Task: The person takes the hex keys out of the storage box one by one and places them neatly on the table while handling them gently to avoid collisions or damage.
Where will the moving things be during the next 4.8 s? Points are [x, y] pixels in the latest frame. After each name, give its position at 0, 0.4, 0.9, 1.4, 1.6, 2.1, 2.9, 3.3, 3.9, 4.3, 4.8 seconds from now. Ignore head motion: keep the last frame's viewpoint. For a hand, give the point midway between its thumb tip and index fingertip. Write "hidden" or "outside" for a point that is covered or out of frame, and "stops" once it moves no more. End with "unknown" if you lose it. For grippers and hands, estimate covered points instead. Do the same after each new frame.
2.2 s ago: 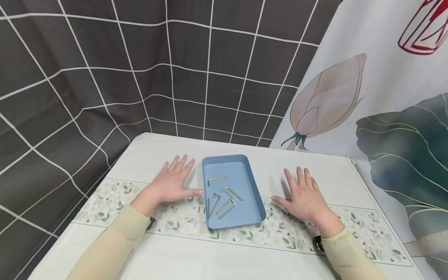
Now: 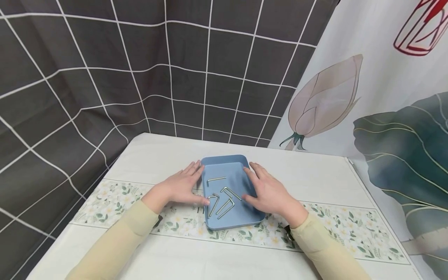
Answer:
silver L-shaped hex key: [233, 193] [233, 193] [233, 193] [233, 193] [229, 191] [229, 191] [229, 190] [229, 188] [232, 185] [233, 183] [238, 180]
right hand: [246, 182] [238, 183] [235, 186] [235, 190] [235, 191] [235, 191] [234, 193] [235, 193] [236, 190] [237, 188] [242, 185]

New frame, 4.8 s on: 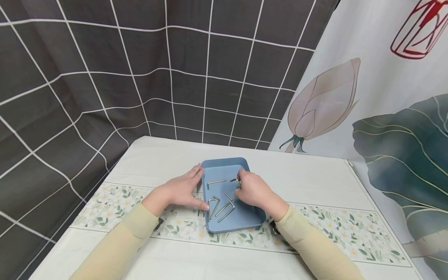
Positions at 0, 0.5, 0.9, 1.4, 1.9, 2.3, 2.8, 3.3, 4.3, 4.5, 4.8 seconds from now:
silver L-shaped hex key: [238, 182] [246, 179] [255, 176] [264, 177] [272, 177] [280, 178] [285, 178] [284, 179] [284, 183] stops
right hand: [242, 187] [249, 184] [259, 181] [269, 181] [276, 181] [285, 182] [290, 183] [290, 186] [290, 190] stops

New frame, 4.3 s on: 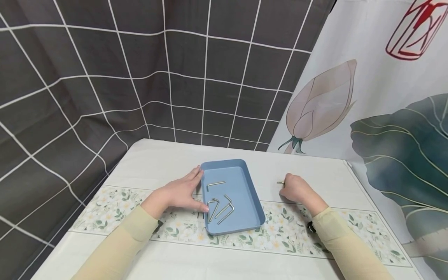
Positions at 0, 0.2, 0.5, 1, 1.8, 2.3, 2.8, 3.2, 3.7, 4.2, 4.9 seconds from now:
right hand: [289, 191] [289, 190] [289, 191] [288, 190] [278, 182] [264, 181] [251, 180] [241, 180] [232, 179] [226, 179] [219, 183]

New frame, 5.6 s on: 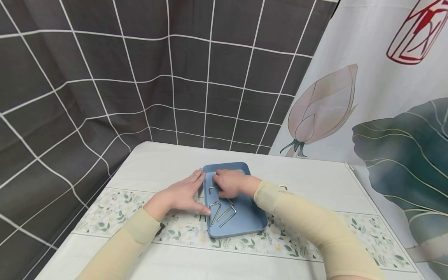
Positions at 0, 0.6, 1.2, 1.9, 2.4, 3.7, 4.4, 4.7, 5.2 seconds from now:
silver L-shaped hex key: [214, 187] [213, 187] [214, 188] [215, 188] [217, 187] [224, 183] [234, 179] [239, 177] [248, 175]
right hand: [219, 190] [218, 190] [218, 190] [220, 192] [222, 191] [230, 188] [240, 184] [244, 182] [255, 182]

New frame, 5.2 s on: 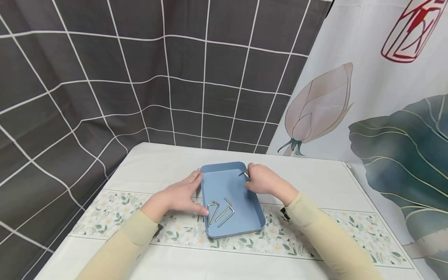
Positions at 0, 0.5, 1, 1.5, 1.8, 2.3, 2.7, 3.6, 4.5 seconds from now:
silver L-shaped hex key: [246, 175] [253, 176] [260, 176] [269, 177] [275, 179] [282, 181] [289, 185] [294, 187] [293, 188]
right hand: [253, 181] [258, 181] [265, 181] [274, 183] [280, 185] [288, 189] [296, 194] [301, 198] [299, 200]

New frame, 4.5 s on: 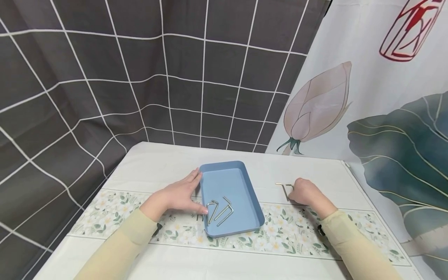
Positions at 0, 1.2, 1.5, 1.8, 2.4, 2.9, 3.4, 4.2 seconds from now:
right hand: [298, 199] [279, 184] [263, 186] [255, 188] [243, 199] [236, 206] [233, 211] [232, 214]

